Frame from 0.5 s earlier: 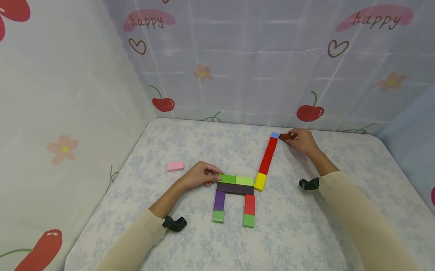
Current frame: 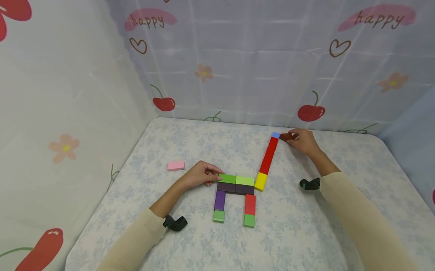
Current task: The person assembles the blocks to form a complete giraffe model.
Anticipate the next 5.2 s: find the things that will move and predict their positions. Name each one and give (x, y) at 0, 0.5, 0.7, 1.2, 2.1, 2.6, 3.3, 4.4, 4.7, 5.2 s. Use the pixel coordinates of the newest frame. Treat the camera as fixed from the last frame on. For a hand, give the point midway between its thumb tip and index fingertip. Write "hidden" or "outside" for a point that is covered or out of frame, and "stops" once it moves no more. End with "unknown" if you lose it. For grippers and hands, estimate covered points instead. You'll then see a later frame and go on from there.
pink rectangular block: (176, 166) (176, 166) (176, 166) (176, 166) (176, 166) (176, 166) (176, 166) (179, 167) (189, 171) (201, 176)
left hand: (224, 177) (225, 177) (224, 177) (224, 177) (224, 177) (223, 176) (190, 160) (183, 168) (193, 172) (204, 178)
right hand: (290, 137) (294, 136) (300, 137) (290, 158) (264, 185) (264, 185) unknown

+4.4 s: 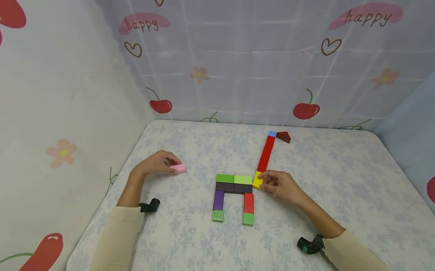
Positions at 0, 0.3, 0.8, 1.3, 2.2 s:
pink rectangular block: (177, 169) (187, 172) (199, 176) (206, 179) (207, 178)
left hand: (181, 169) (191, 173) (202, 179) (208, 181) (209, 180)

